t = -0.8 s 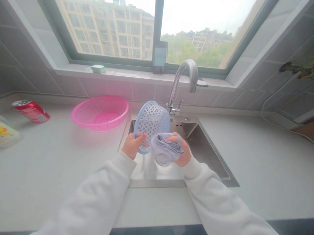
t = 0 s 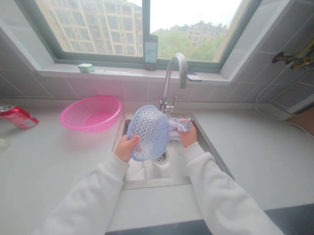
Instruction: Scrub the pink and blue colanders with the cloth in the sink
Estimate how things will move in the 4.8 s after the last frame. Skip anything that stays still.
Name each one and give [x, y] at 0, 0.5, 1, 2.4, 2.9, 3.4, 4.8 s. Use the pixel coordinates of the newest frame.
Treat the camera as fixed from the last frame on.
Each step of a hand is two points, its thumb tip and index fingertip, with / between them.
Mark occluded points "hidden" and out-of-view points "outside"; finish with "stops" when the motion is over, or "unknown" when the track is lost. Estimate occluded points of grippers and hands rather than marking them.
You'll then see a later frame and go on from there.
blue plastic colander: [148, 133] [149, 137] [144, 129] hidden [146, 119] [144, 129] [168, 139]
pale lavender cloth: [179, 128] [180, 128] [174, 130] hidden hidden [187, 127] [156, 143]
left hand: [143, 136]/[136, 142] [145, 138]/[137, 142] [137, 132]/[134, 137] unknown

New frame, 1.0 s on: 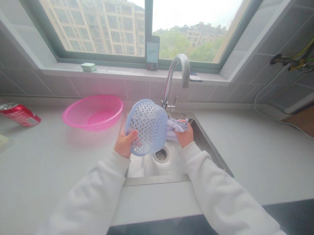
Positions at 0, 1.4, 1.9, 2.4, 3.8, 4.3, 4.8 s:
blue plastic colander: [147, 128] hidden [148, 119] [146, 128] [170, 138] [168, 141] [163, 136]
pale lavender cloth: [176, 129] hidden hidden [188, 127] [158, 142] [169, 129] [170, 131]

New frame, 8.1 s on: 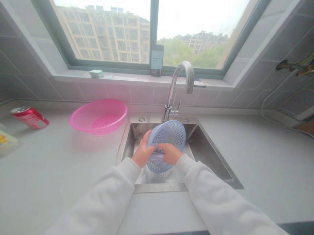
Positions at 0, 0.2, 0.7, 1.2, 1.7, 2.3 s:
pale lavender cloth: [158, 157] [161, 144] [160, 147] [158, 155] [157, 157] [166, 158]
right hand: [158, 154]/[153, 150] [157, 148]/[155, 140] [158, 149]/[155, 142] [158, 153]/[153, 148] [157, 155]/[153, 151] [168, 154]/[163, 151]

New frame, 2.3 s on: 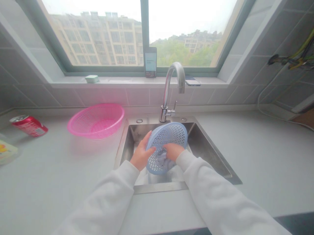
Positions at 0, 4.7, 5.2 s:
pale lavender cloth: [165, 158] [160, 148] [163, 163]
right hand: [167, 154]/[162, 151] [155, 141]/[154, 139] [154, 159]/[151, 153]

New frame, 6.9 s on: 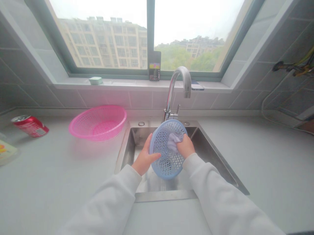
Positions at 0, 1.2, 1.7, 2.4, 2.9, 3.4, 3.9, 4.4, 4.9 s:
blue plastic colander: [169, 149] [175, 152] [172, 148] [173, 154] stops
pale lavender cloth: [175, 142] [162, 161] [161, 168] [161, 162] [159, 162] [161, 159] [162, 155] [160, 158] [158, 162]
left hand: [162, 154]/[153, 133] [159, 154]/[156, 134] [160, 159]/[155, 134] [154, 161]/[156, 135] [155, 159]/[157, 136] [157, 160]/[158, 138] [158, 157]/[157, 137] [156, 152]/[155, 136] [155, 152]/[156, 136]
right hand: [175, 138]/[176, 138] [158, 160]/[160, 153] [156, 160]/[157, 153] [157, 160]/[160, 152] [156, 157]/[159, 150] unknown

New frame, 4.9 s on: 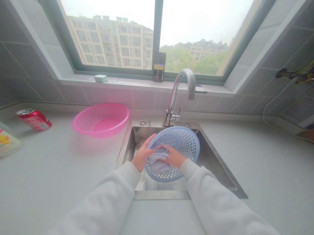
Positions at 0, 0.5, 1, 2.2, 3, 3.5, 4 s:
blue plastic colander: [172, 154] [171, 155] [171, 154] [171, 156] [166, 151] [170, 156] [170, 157]
pale lavender cloth: [158, 161] [158, 167] [158, 166] [158, 162] [167, 147] [162, 155] hidden
left hand: [156, 152]/[157, 136] [157, 153]/[159, 136] [156, 154]/[158, 136] [156, 145]/[156, 138] [162, 157]/[157, 136] [159, 154]/[158, 137] [160, 155]/[159, 139]
right hand: [157, 158]/[156, 150] [156, 162]/[154, 156] [155, 161]/[155, 155] [156, 161]/[154, 155] [164, 145]/[165, 140] [159, 152]/[159, 145] unknown

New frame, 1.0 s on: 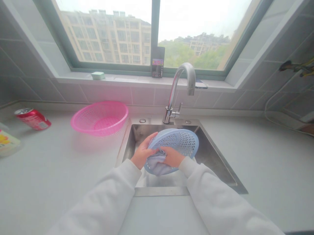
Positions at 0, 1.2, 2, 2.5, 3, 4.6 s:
pale lavender cloth: [158, 163] [158, 159] [167, 145] [162, 152] hidden [163, 151]
left hand: [156, 151]/[158, 134] [156, 142]/[156, 135] [162, 154]/[157, 133] [159, 151]/[158, 135] [160, 152]/[159, 136] [160, 149]/[158, 136]
right hand: [155, 158]/[155, 152] [156, 159]/[154, 152] [164, 143]/[165, 137] [159, 149]/[159, 143] unknown

